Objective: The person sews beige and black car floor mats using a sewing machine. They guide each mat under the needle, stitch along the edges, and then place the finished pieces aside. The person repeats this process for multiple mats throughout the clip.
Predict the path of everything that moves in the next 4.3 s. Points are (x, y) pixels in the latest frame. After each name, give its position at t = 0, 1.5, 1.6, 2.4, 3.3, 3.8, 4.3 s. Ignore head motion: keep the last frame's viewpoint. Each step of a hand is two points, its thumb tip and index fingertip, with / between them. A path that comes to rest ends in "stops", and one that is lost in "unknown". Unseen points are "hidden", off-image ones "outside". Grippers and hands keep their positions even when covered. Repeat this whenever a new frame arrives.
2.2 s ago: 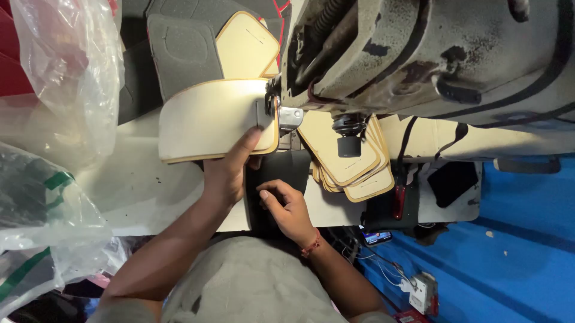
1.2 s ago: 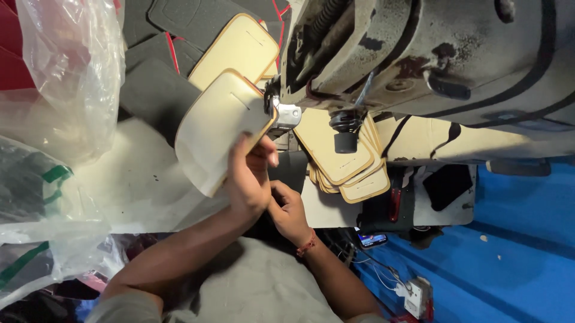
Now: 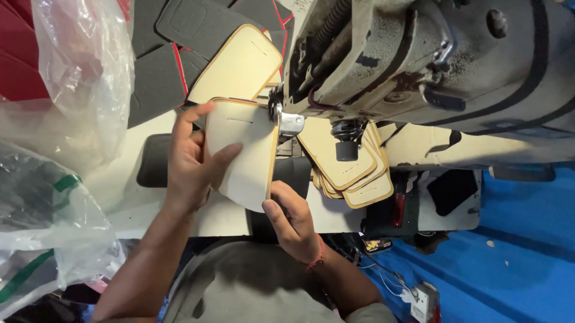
beige and black mat: (243, 151) (236, 126) (235, 122) (233, 89) (238, 84) (246, 95) (246, 95)
black mat panel: (289, 172) (289, 172) (289, 172) (289, 172) (289, 172) (269, 201) (274, 214)
left hand: (238, 149)/(214, 107) (241, 160)/(207, 117) (239, 154)/(204, 110) (234, 116)/(198, 75) (239, 115)/(199, 83) (270, 199)/(258, 163) (278, 212)/(277, 189)
right hand: (267, 202)/(258, 195) (279, 171)/(268, 173) (277, 167)/(267, 170) (419, 177)/(428, 175) unknown

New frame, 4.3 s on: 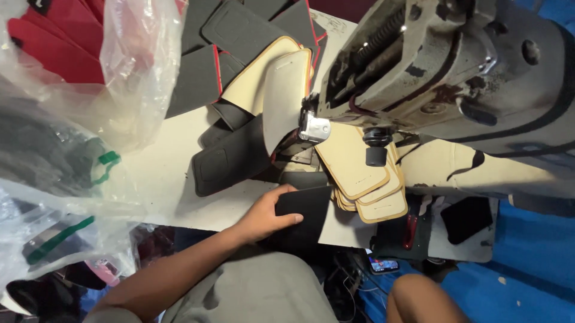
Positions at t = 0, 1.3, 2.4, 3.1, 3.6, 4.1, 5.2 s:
beige mat panel with tan edge: (352, 163) (296, 199) (282, 203) (274, 195) (274, 180) stops
black mat panel: (301, 218) (264, 199) hidden hidden hidden hidden hidden
left hand: (300, 218)/(300, 196) (261, 168)/(284, 166) (267, 181)/(273, 183) (264, 168)/(271, 163) (265, 152)/(271, 147) (267, 147)/(274, 134) (266, 177)/(271, 166)

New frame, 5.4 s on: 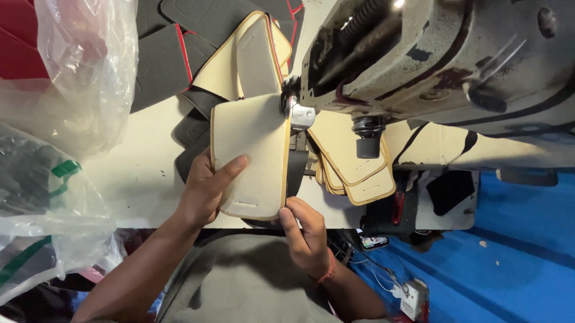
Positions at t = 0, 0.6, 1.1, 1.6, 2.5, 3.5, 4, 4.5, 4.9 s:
beige mat panel with tan edge: (251, 157) (251, 135) (250, 105) (249, 86) (216, 75) (223, 126) (221, 110) (222, 97) (227, 107)
left hand: (243, 161)/(247, 147) (243, 157)/(249, 143) (242, 130)/(253, 120) (243, 111)/(249, 94) (228, 104)/(230, 100) (249, 142)/(251, 133) (251, 123)/(246, 116) (251, 103)/(246, 96) (246, 111)/(253, 111)
right hand: (283, 210)/(278, 216) (287, 191)/(274, 200) (288, 164)/(273, 174) (291, 143)/(276, 154) (270, 186)/(265, 188) stops

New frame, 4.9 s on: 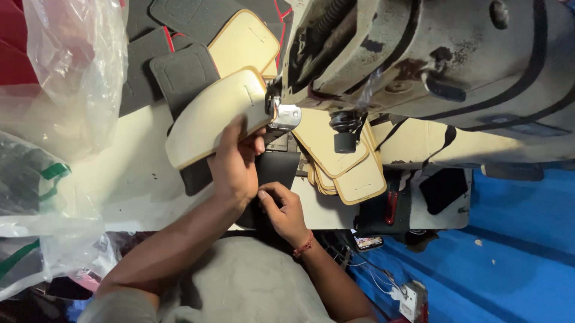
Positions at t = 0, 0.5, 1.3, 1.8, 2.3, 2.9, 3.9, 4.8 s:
beige mat panel with tan edge: (218, 117) (233, 134) (239, 149) (241, 152) (242, 152) (241, 132) (239, 84) (209, 76)
left hand: (237, 120)/(244, 119) (256, 188)/(245, 177) (232, 124)/(215, 89) (229, 125)/(217, 96) (243, 156)/(229, 121) (243, 162)/(215, 123) (241, 109)/(210, 69) (214, 107)/(202, 85)
right hand: (261, 194)/(259, 194) (263, 201)/(264, 193) (265, 183)/(252, 178) (271, 191)/(261, 188) (277, 200)/(264, 197) (280, 182)/(272, 187) (426, 177)/(440, 170) (468, 167)/(491, 166)

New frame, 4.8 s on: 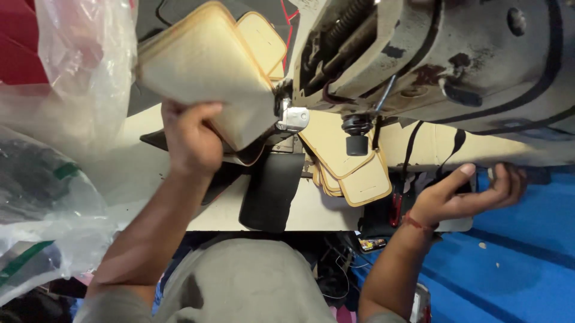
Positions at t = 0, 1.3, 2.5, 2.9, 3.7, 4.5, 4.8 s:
beige mat panel with tan edge: (211, 76) (248, 62) (169, 120) stops
beige mat panel with tan edge: (337, 146) (337, 146) (343, 179) (289, 209) (254, 198) (245, 198) (240, 184)
black mat panel: (271, 191) (271, 191) (270, 191) (266, 176) hidden hidden hidden
left hand: (216, 107)/(204, 85) (226, 65)/(190, 22) (262, 184)/(251, 155) (253, 179)/(262, 161) (240, 184)/(243, 170) (238, 183)/(232, 182) (231, 166)/(232, 158)
right hand: (471, 166)/(495, 164) (335, 149)/(357, 131) (364, 196)/(367, 185) (321, 215)/(323, 204) (289, 208)/(291, 201) (282, 199)/(282, 195) (278, 183)/(278, 192)

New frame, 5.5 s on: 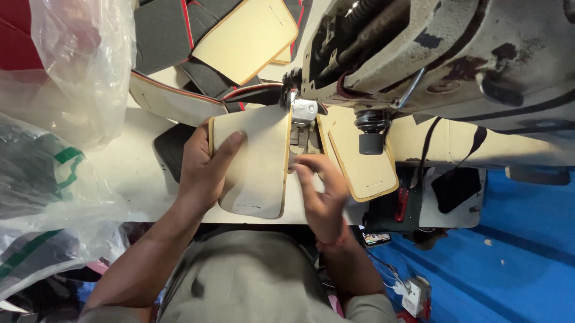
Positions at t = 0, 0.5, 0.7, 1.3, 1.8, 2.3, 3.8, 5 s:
beige mat panel with tan edge: (252, 161) (254, 161) (253, 161) (254, 157) (254, 155) (253, 156) (254, 148) (254, 99)
left hand: (237, 136)/(238, 121) (238, 134)/(238, 119) (240, 136)/(239, 120) (241, 134)/(238, 115) (243, 134)/(238, 118) (242, 133)/(240, 120) (249, 164)/(250, 145) (253, 129)/(256, 105)
right hand: (307, 166)/(306, 166) (475, 164)/(509, 162) (477, 160)/(508, 161) (476, 159)/(511, 159) (474, 157)/(508, 160) (466, 160)/(496, 157) (288, 203)/(277, 205) (293, 155)/(281, 160)

